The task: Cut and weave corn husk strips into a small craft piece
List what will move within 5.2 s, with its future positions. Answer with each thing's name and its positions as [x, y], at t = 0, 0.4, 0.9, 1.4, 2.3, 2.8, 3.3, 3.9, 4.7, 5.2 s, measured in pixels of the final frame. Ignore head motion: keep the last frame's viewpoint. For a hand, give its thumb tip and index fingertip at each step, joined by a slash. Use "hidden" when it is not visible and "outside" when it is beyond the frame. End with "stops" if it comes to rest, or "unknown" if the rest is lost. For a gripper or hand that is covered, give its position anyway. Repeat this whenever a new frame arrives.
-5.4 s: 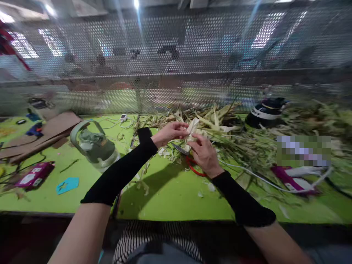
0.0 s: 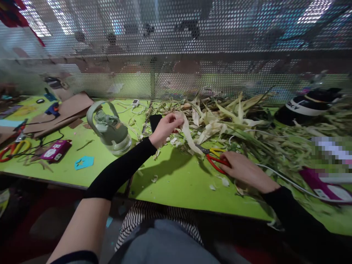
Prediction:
scissors with red and yellow handles: [213, 156] [210, 153] [223, 150] [213, 152] [194, 149] stops
pale corn husk strip: [187, 133] [183, 128] [179, 129] [184, 136] [189, 138] [192, 135] [191, 142] [192, 143] [185, 130] [190, 134]
left hand: [183, 119]/[180, 121] [179, 117]/[174, 118] [178, 116]/[176, 117] [189, 125]/[183, 125] [192, 132]/[186, 133] [187, 131]/[186, 133] [188, 136]/[186, 139] [171, 128]/[172, 130] [183, 121]/[182, 125] [190, 128]/[186, 131]
right hand: [219, 161]/[222, 163] [218, 161]/[222, 160] [222, 160]/[222, 152] [209, 166]/[216, 157] [191, 131]/[194, 126] [191, 128]/[197, 132] [187, 133]/[190, 136] [187, 133]/[192, 135] [182, 137]/[186, 138] [189, 132]/[192, 134]

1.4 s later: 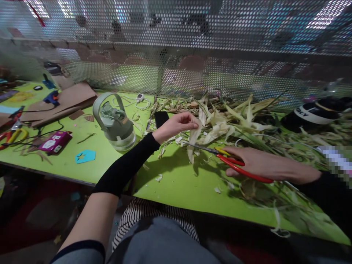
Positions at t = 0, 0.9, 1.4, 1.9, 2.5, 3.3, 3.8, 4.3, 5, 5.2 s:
scissors with red and yellow handles: [224, 155] [207, 152] stops
pale corn husk strip: [194, 136] [199, 139] [201, 136] [200, 143] [202, 145] [195, 131] [199, 134] [197, 134] stops
left hand: [200, 125]/[194, 125] [202, 133]/[196, 134] [196, 131]/[194, 133] [196, 136]/[194, 139] [178, 127]/[178, 129] [193, 121]/[191, 125] [199, 129]/[195, 131] [198, 128]/[194, 131] [195, 139]/[195, 134] [192, 140]/[194, 134]
right hand: [218, 169]/[225, 160] [202, 132]/[204, 126] [201, 129]/[206, 134] [196, 134]/[198, 136] [197, 134]/[201, 136] [191, 138]/[194, 139] [199, 132]/[201, 134] [197, 139]/[198, 140] stops

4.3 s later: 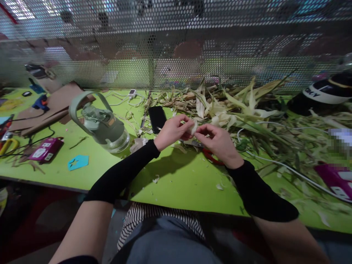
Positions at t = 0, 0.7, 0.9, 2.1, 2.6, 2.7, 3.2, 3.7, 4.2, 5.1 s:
pale corn husk strip: [194, 128] [193, 127] [191, 130] [184, 126] [197, 144] [198, 144] [194, 142] [196, 141] [196, 140] [197, 144]
left hand: [194, 122]/[190, 125] [192, 134]/[192, 128] [189, 135]/[191, 128] [190, 124]/[187, 123] [205, 134]/[197, 139] [209, 135]/[196, 141] [197, 128]/[194, 137] [198, 127]/[194, 136] [197, 129]/[192, 136] [203, 128]/[196, 132]
right hand: [194, 133]/[196, 135] [195, 134]/[195, 135] [193, 135]/[195, 136] [280, 126]/[275, 137] [197, 128]/[197, 128] [197, 128]/[197, 130] [198, 129]/[194, 130] [198, 128]/[194, 125] [201, 126]/[198, 128] [200, 129]/[195, 129]

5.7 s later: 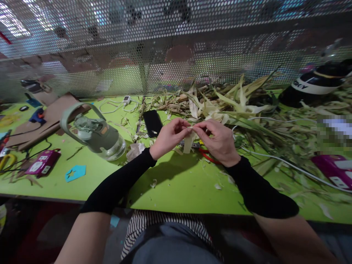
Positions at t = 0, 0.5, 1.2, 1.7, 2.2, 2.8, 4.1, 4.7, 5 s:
left hand: [199, 128]/[189, 128] [192, 128]/[188, 129] [191, 129]/[189, 132] [197, 128]/[189, 131] [191, 131]/[189, 131] [189, 129]/[188, 134] [194, 128]/[188, 133] [191, 126]/[190, 131] [190, 126]/[189, 132]
right hand: [192, 128]/[192, 130] [191, 128]/[191, 131] [192, 132]/[185, 131] [190, 130]/[187, 131] [190, 129]/[191, 131] [191, 132]/[185, 131] [194, 131]/[187, 130] [190, 128]/[189, 127] [192, 129]/[192, 129]

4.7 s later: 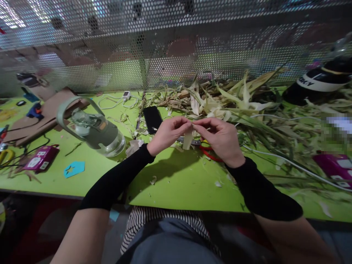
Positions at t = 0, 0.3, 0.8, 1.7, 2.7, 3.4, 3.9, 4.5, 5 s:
left hand: [193, 123]/[191, 127] [192, 123]/[190, 129] [195, 125]/[190, 131] [199, 123]/[188, 132] [201, 126]/[190, 130] [201, 127]/[189, 132] [198, 125]/[187, 133] [201, 129]/[189, 133] [190, 129]/[183, 133]
right hand: [192, 125]/[191, 124] [194, 125]/[193, 126] [195, 128]/[187, 128] [195, 129]/[187, 126] [192, 127]/[190, 127] [192, 129]/[187, 129] [192, 127]/[191, 127] [195, 129]/[186, 129] [185, 130]/[186, 130]

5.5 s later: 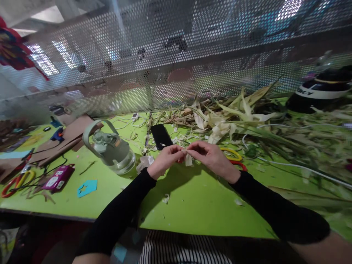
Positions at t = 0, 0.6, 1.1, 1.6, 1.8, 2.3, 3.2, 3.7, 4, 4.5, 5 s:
pale corn husk strip: [188, 158] [184, 161] [184, 161] [183, 160] stops
left hand: [193, 151]/[184, 155] [190, 154]/[182, 158] [188, 153]/[181, 158] [190, 154]/[181, 160] [190, 154]/[181, 161] [189, 154]/[181, 158] [186, 155]/[180, 159] [189, 159]/[181, 162] [183, 161]/[179, 163] [187, 157]/[179, 160] [181, 161]/[178, 163]
right hand: [184, 151]/[186, 152] [186, 154]/[184, 157] [185, 155]/[182, 157] [182, 154]/[182, 156] [184, 154]/[183, 156] [181, 154]/[181, 156] [182, 155]/[181, 156] [182, 155]/[182, 157] [182, 157]/[182, 159] [181, 156]/[180, 157] [181, 157]/[181, 160]

